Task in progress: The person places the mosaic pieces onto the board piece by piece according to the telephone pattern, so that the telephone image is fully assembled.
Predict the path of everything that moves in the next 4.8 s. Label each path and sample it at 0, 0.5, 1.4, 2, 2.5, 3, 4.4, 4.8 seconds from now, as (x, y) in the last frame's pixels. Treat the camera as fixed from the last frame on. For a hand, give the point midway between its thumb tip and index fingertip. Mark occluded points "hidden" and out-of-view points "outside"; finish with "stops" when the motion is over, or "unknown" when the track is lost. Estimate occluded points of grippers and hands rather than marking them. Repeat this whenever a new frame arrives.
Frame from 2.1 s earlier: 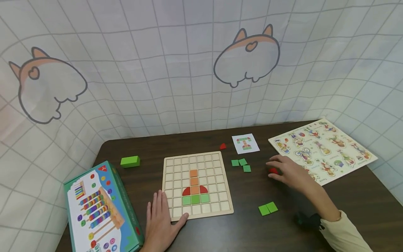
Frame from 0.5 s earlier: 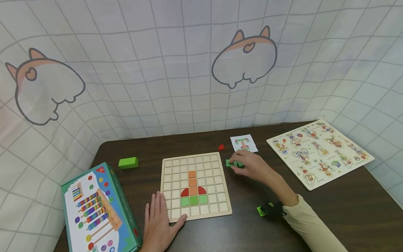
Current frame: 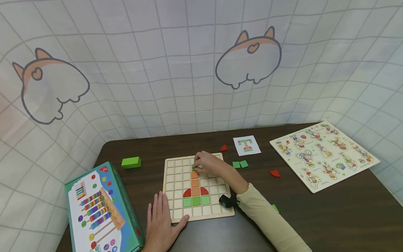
green square tile: (244, 164) (244, 164) (244, 164) (245, 167) (220, 163) (201, 168) stops
right hand: (194, 168) (193, 169) (241, 165) (244, 169) (219, 163) (201, 167) (235, 171) (236, 170)

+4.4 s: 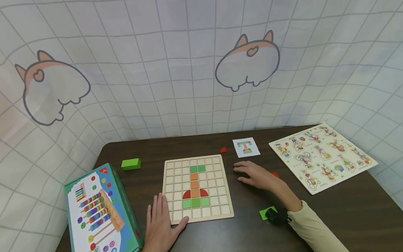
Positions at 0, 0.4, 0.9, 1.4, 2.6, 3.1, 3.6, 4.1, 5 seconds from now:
green square tile: (236, 166) (237, 169) (227, 169) (185, 171) stops
red quarter-circle tile: (224, 150) (224, 150) (224, 150) (224, 150) hidden (226, 153) (227, 153) (211, 165) (208, 168)
right hand: (235, 173) (235, 172) (226, 170) (186, 170) (220, 152) (224, 154) (224, 155) (209, 163) (206, 166)

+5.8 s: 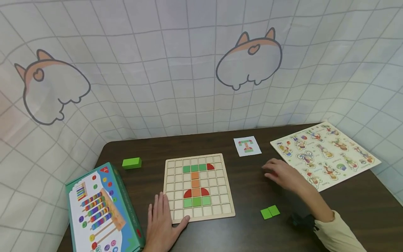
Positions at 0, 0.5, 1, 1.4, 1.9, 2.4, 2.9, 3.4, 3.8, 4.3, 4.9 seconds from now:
red quarter-circle tile: (276, 174) (276, 174) (275, 175) (274, 175) (210, 164) (177, 171) stops
lime green square tile: (274, 211) (274, 211) (274, 211) (274, 211) (274, 211) (274, 211) (274, 211) (274, 211) (274, 211) (273, 210) (270, 192)
right hand: (259, 170) (273, 173) (272, 174) (269, 173) (208, 164) (177, 169) (179, 168) (189, 165) (249, 191) (264, 204) (264, 190)

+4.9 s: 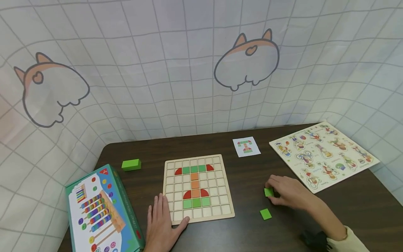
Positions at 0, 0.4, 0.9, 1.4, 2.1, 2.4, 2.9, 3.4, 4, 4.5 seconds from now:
lime green square tile: (269, 192) (229, 171) (210, 175) stops
lime green square tile: (266, 214) (266, 214) (266, 214) (266, 214) (266, 214) (266, 214) (262, 214) (196, 183) (177, 179) (177, 178)
right hand: (263, 191) (228, 172) (209, 176) (209, 175) (262, 206) (265, 212) (259, 213) (197, 184) (177, 180) (177, 179)

